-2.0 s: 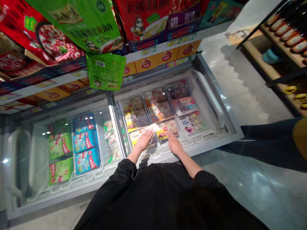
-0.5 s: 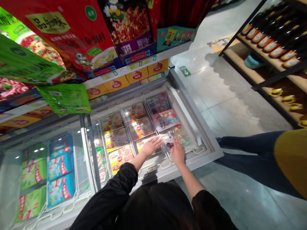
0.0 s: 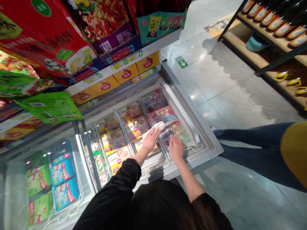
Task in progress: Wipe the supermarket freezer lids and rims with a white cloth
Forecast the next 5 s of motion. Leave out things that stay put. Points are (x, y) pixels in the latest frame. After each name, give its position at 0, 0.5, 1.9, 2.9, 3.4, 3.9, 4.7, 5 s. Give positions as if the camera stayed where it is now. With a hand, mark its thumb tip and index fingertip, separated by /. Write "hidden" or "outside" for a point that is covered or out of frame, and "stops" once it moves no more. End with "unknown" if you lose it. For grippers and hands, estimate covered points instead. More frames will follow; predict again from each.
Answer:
white cloth: (155, 129) (166, 124) (102, 176) (82, 162) (78, 142) (80, 162) (87, 185) (80, 168)
left hand: (154, 139)/(161, 131) (165, 131)/(173, 126) (99, 188)/(106, 177) (82, 171)/(85, 160) (78, 149)/(78, 140) (80, 171)/(83, 158) (84, 192)/(88, 182) (78, 176)/(83, 167)
right hand: (172, 142)/(169, 136) (180, 149)/(176, 139) (113, 175)/(112, 164) (91, 165)/(80, 161) (92, 165)/(82, 159) (91, 165)/(81, 159) (94, 164)/(92, 156) (95, 163)/(92, 156)

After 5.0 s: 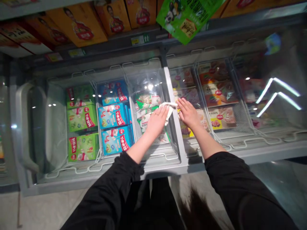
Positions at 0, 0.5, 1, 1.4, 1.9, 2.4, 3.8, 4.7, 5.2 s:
white cloth: (166, 110) (174, 153) (168, 162) (149, 169) (111, 163) (104, 152) (115, 95) (123, 103) (46, 157)
left hand: (162, 118)/(169, 109) (172, 163)/(180, 154) (160, 172)/(170, 160) (144, 179)/(151, 162) (106, 173)/(113, 156) (104, 164)/(106, 148) (115, 108)/(120, 93) (121, 116)/(130, 100) (62, 167)/(42, 150)
right hand: (180, 111)/(176, 101) (185, 141)/(186, 126) (182, 163)/(178, 148) (172, 165)/(168, 150) (151, 159)/(152, 145) (118, 161)/(121, 152) (158, 130)/(161, 116) (157, 131)/(161, 115) (138, 150)/(144, 133)

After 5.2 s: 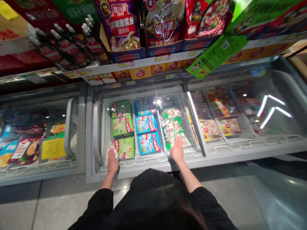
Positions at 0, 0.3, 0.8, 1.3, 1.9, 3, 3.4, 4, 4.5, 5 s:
white cloth: (112, 149) (119, 135) (174, 123) (162, 138) (105, 156) (139, 125) (105, 126) (173, 115) (201, 145) (174, 157)
left hand: (119, 158)/(111, 144) (125, 142)/(120, 130) (174, 129)/(179, 121) (157, 147)/(164, 137) (110, 165)/(105, 151) (136, 131)/(141, 122) (110, 131)/(105, 123) (172, 122)/(177, 113) (197, 151)/(205, 149) (171, 163)/(177, 164)
right hand: (174, 147)/(177, 135) (174, 150)/(175, 138) (194, 149)/(196, 139) (185, 152)/(187, 141) (159, 158)/(157, 145) (155, 137)/(156, 128) (161, 136)/(162, 128) (189, 144)/(193, 137) (204, 153)/(203, 143) (178, 162)/(179, 153)

